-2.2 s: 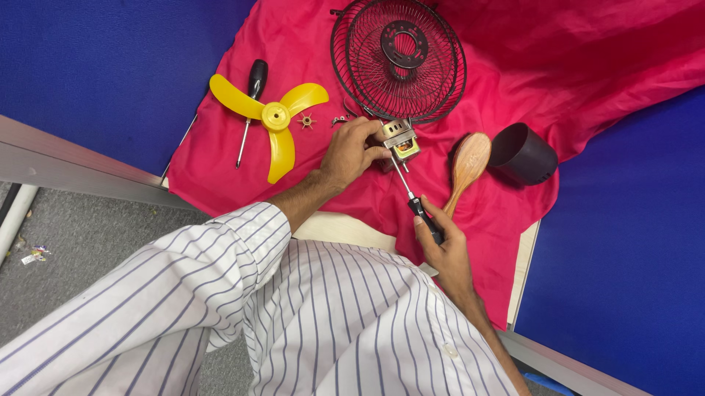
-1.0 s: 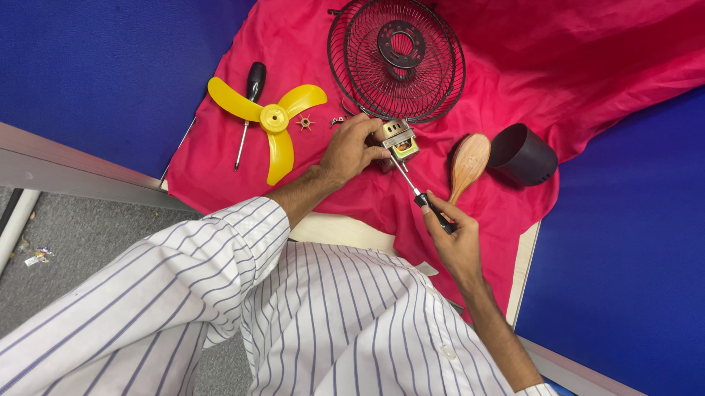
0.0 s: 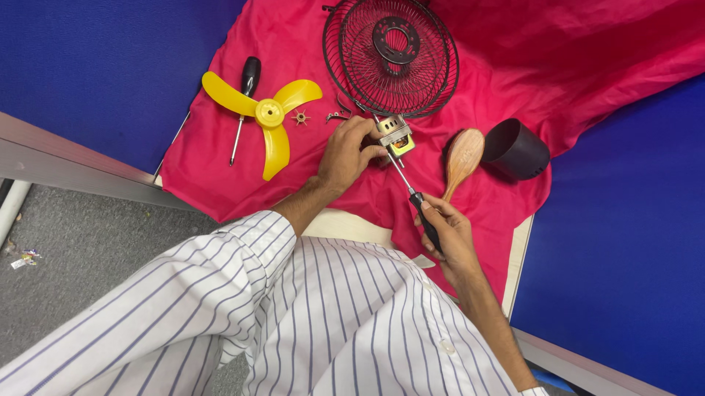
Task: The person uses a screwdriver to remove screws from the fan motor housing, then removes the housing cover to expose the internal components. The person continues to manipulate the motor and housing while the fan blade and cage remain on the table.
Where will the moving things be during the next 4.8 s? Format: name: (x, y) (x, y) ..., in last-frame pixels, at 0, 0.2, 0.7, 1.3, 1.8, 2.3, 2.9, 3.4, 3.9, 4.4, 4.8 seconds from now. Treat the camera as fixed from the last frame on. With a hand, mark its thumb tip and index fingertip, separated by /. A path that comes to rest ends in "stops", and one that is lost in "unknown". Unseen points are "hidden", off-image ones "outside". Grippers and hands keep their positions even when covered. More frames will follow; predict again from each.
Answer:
metal fan motor: (392, 137) (391, 136) (387, 141) (393, 144) (429, 151) (431, 157) (405, 172) (403, 177) (393, 168) (395, 163) (397, 163)
black-handled screwdriver: (416, 198) (419, 201) (423, 200) (421, 192) (446, 195) (448, 197) (427, 202) (423, 201) (422, 211) (419, 228) (414, 226)
black wire fan cage with metal ring hub: (391, 53) (391, 53) (391, 53) (391, 53) (404, 65) (400, 71) (383, 80) stops
left hand: (384, 151)/(373, 138) (389, 158)/(373, 131) (385, 172)/(368, 127) (381, 167)/(375, 133) (430, 178)/(436, 137) (430, 177)/(436, 136) (421, 189)/(399, 153) (406, 194)/(398, 152) (392, 191)/(381, 146) (383, 176)/(380, 157) (383, 177)/(378, 168)
right hand: (426, 206)/(417, 198) (427, 211)/(421, 200) (426, 214)/(426, 199) (415, 210)/(423, 194) (440, 207)/(436, 202) (444, 208)/(440, 199) (425, 216)/(425, 203) (422, 215)/(422, 202) (419, 234)/(427, 211) (419, 255)/(426, 227) (413, 251)/(421, 225)

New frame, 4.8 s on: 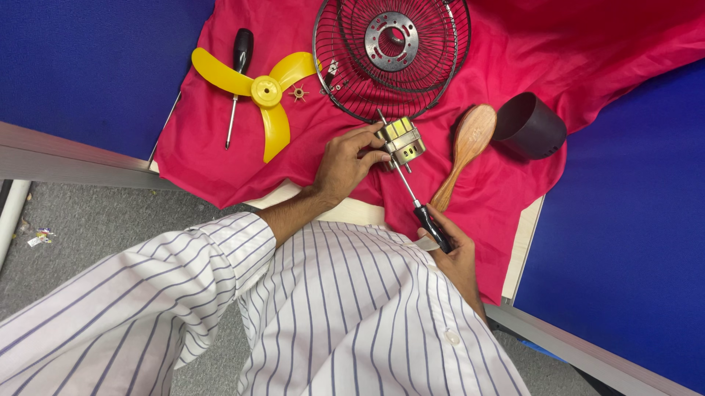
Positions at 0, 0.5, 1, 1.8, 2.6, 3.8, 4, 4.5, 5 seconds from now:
right hand: (418, 234)/(427, 207) (417, 235)/(426, 208) (422, 233)/(427, 216) (431, 231)/(432, 218) (444, 239)/(446, 221) (465, 223)/(438, 233) (451, 232)/(446, 222) (444, 231)/(445, 219) (424, 240)/(423, 221)

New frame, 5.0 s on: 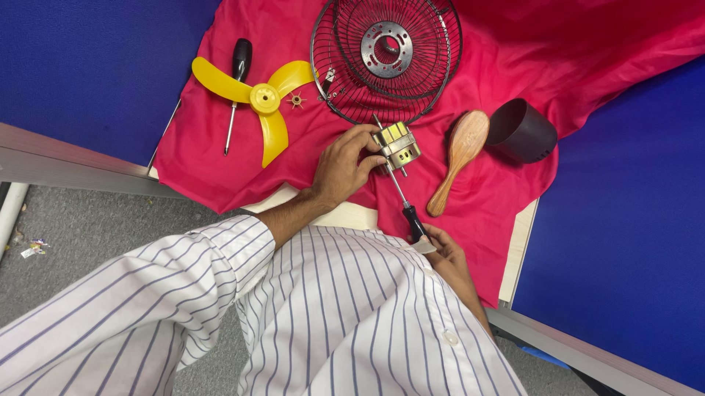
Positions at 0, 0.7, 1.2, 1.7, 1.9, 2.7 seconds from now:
left hand: (382, 162)/(372, 152) (383, 162)/(371, 152) (385, 161)/(374, 145) (379, 159)/(374, 149) (376, 159)/(370, 150) (371, 152)/(365, 145)
right hand: (421, 245)/(419, 226) (413, 243)/(408, 236) (417, 237)/(411, 232) (417, 236)/(414, 228) (412, 235)/(412, 226) (417, 225)/(423, 212)

